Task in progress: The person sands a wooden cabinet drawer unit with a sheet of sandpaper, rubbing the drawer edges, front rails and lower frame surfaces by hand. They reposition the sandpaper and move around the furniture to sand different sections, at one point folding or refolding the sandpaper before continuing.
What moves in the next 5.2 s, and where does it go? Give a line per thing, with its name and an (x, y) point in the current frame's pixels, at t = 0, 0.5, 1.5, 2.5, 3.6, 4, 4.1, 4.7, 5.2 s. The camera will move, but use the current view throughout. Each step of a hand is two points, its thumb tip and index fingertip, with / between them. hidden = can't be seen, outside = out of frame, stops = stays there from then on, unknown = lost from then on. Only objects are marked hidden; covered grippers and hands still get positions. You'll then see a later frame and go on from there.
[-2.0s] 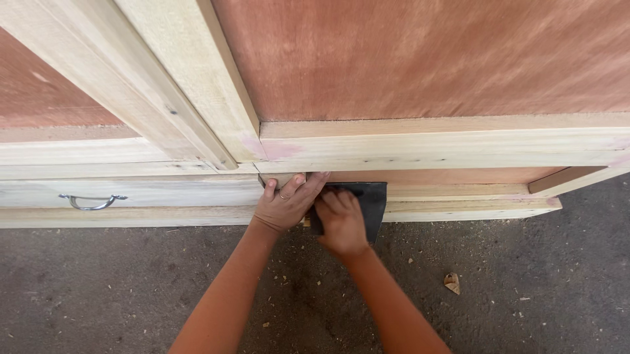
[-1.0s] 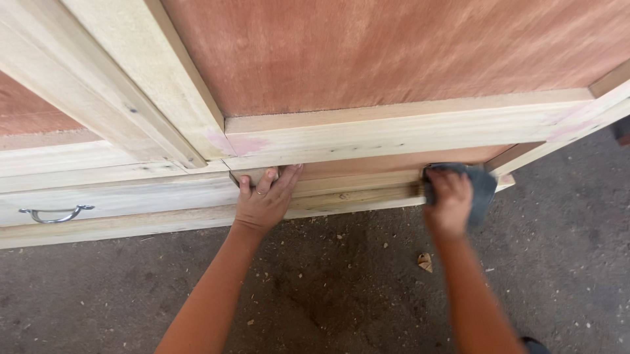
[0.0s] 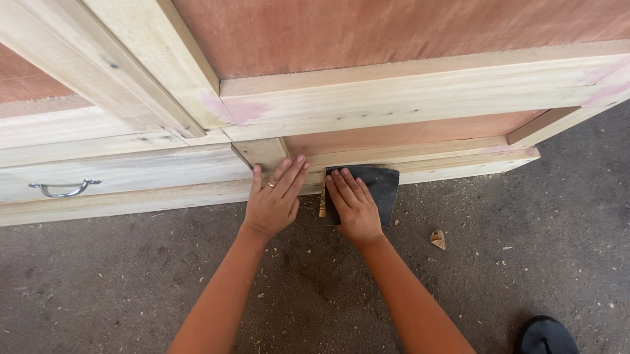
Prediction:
black sandpaper sheet: (366, 195) (377, 192) (406, 198) (342, 228) (350, 233) stops
small pinkish sandpaper scrap: hidden hidden (252, 217) (252, 217) (321, 205) (347, 183) (349, 182) (352, 180) (356, 178)
left hand: (295, 191)/(307, 163) (290, 186)/(305, 163) (306, 173)/(324, 154) (306, 188)/(316, 182) (321, 213)/(318, 207) (342, 189)/(340, 183) (345, 186)/(343, 181) (344, 183)/(346, 184) (346, 180)/(345, 187)
right hand: (339, 210)/(329, 177) (370, 203)/(347, 180) (380, 191)/(373, 175) (330, 256)/(332, 211) (330, 204)/(323, 207) (359, 182)/(362, 184) (360, 179)/(364, 182) (364, 178)/(366, 182) (372, 177)/(374, 179)

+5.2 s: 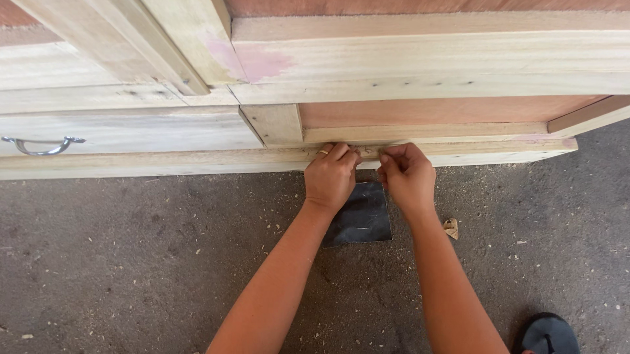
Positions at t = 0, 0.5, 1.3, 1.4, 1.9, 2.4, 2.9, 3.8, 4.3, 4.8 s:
small pinkish sandpaper scrap: (369, 156) (370, 157) (372, 154) (372, 154) (379, 152) stops
left hand: (355, 156)/(354, 164) (356, 161)/(358, 161) (365, 157)/(362, 155) (365, 156)/(363, 153) (360, 151)/(365, 137) (365, 157)/(371, 131) (371, 158)/(377, 131) (372, 157)/(376, 131) stops
right hand: (383, 156)/(385, 158) (385, 155)/(384, 156) (381, 150)/(380, 154) (379, 153)/(379, 154) (389, 148)/(388, 158) (392, 150)/(399, 161) (399, 151)/(406, 158) (383, 147)/(392, 157) (400, 148)/(408, 159) (393, 147)/(400, 152)

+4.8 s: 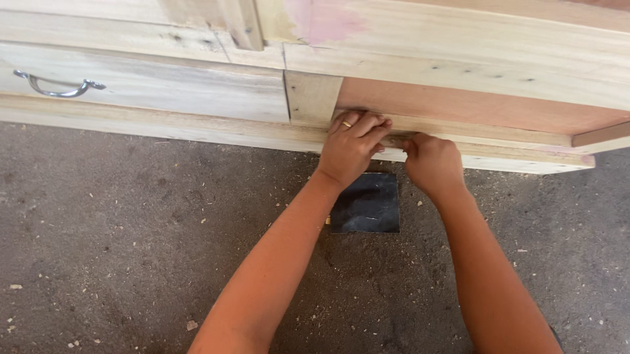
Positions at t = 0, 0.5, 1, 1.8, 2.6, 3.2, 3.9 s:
black sandpaper sheet: (365, 204) (365, 204) (362, 187) (337, 164) (499, 173) (328, 159) (378, 139)
small pinkish sandpaper scrap: (398, 143) (368, 209) stops
left hand: (381, 147)/(390, 124) (360, 175)/(368, 165) (346, 175)/(342, 166) (321, 119)/(323, 119) (389, 152)/(397, 143) (368, 138)/(380, 131) (351, 137)/(361, 131)
right hand: (405, 143)/(410, 149) (370, 196)/(381, 178) (383, 193)/(424, 158) (359, 171)/(343, 139) (511, 190)/(513, 160) (349, 180)/(354, 143) (391, 155)/(388, 129)

